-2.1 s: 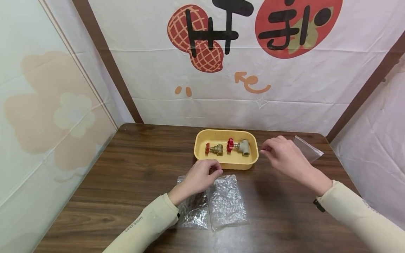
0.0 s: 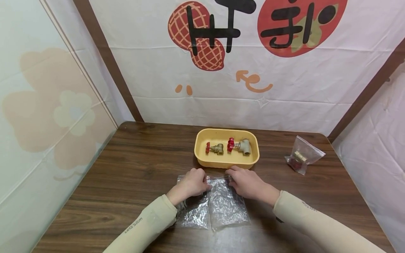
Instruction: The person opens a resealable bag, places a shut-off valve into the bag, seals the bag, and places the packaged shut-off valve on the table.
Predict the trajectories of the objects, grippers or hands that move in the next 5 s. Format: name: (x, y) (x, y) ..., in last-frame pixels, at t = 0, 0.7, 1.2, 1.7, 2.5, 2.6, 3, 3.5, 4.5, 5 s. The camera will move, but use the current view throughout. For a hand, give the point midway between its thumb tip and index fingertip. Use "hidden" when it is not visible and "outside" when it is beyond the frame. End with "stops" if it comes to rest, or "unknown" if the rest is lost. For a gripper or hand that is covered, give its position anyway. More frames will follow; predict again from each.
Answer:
clear resealable plastic bag: (227, 202) (225, 202) (224, 203) (226, 204) (227, 203) (228, 203) (229, 202) (227, 200) (229, 192) (227, 192)
left hand: (199, 188) (200, 189) (200, 189) (201, 190) (206, 187) (207, 186) (208, 184) (210, 180) (215, 168) (223, 175)
right hand: (219, 178) (224, 181) (225, 182) (228, 182) (231, 178) (230, 177) (230, 178) (231, 180) (231, 176) (226, 176)

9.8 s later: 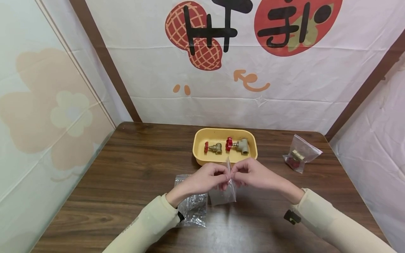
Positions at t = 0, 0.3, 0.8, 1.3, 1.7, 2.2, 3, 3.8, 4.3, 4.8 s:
left hand: (221, 180) (220, 178) (218, 179) (223, 178) (220, 176) (220, 175) (217, 170) (221, 178) (222, 175) (217, 172)
right hand: (223, 178) (224, 177) (225, 176) (225, 174) (225, 175) (224, 173) (233, 172) (233, 171) (226, 176) (232, 176)

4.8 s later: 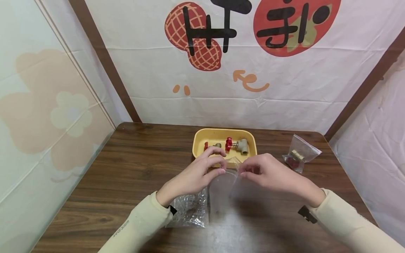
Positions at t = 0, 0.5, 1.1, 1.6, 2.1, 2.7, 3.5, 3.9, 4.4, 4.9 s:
left hand: (216, 172) (218, 171) (224, 166) (228, 170) (231, 175) (225, 175) stops
right hand: (232, 176) (236, 172) (228, 173) (227, 174) (218, 183) (228, 191) (234, 150) (241, 143) (236, 150) (237, 149)

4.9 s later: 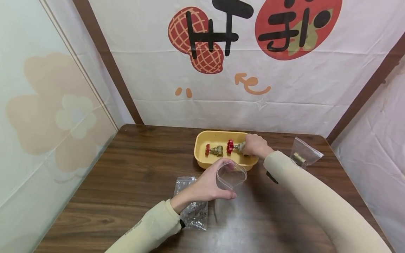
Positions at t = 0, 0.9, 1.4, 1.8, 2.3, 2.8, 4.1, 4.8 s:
silver shut-off valve with red handwheel: (239, 148) (235, 150) (235, 150) (234, 152) (234, 152) (236, 152) (240, 143) (245, 136)
left hand: (227, 179) (226, 179) (225, 176) (225, 175) (224, 174) (225, 173) (225, 170) (225, 168)
right hand: (238, 151) (236, 150) (235, 154) (238, 152) (234, 154) (235, 155) (238, 143) (243, 135)

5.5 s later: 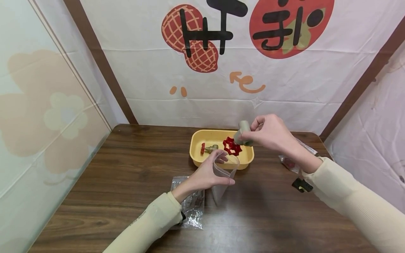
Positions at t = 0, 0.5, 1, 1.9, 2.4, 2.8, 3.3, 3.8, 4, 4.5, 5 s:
silver shut-off valve with red handwheel: (239, 139) (234, 149) (231, 154) (228, 160) (227, 161) (226, 162) (226, 163) (225, 166) (225, 167) (223, 168) (223, 170)
right hand: (237, 136) (232, 145) (228, 152) (223, 160) (221, 161) (222, 162) (223, 164) (223, 167) (224, 167) (223, 169) (222, 172)

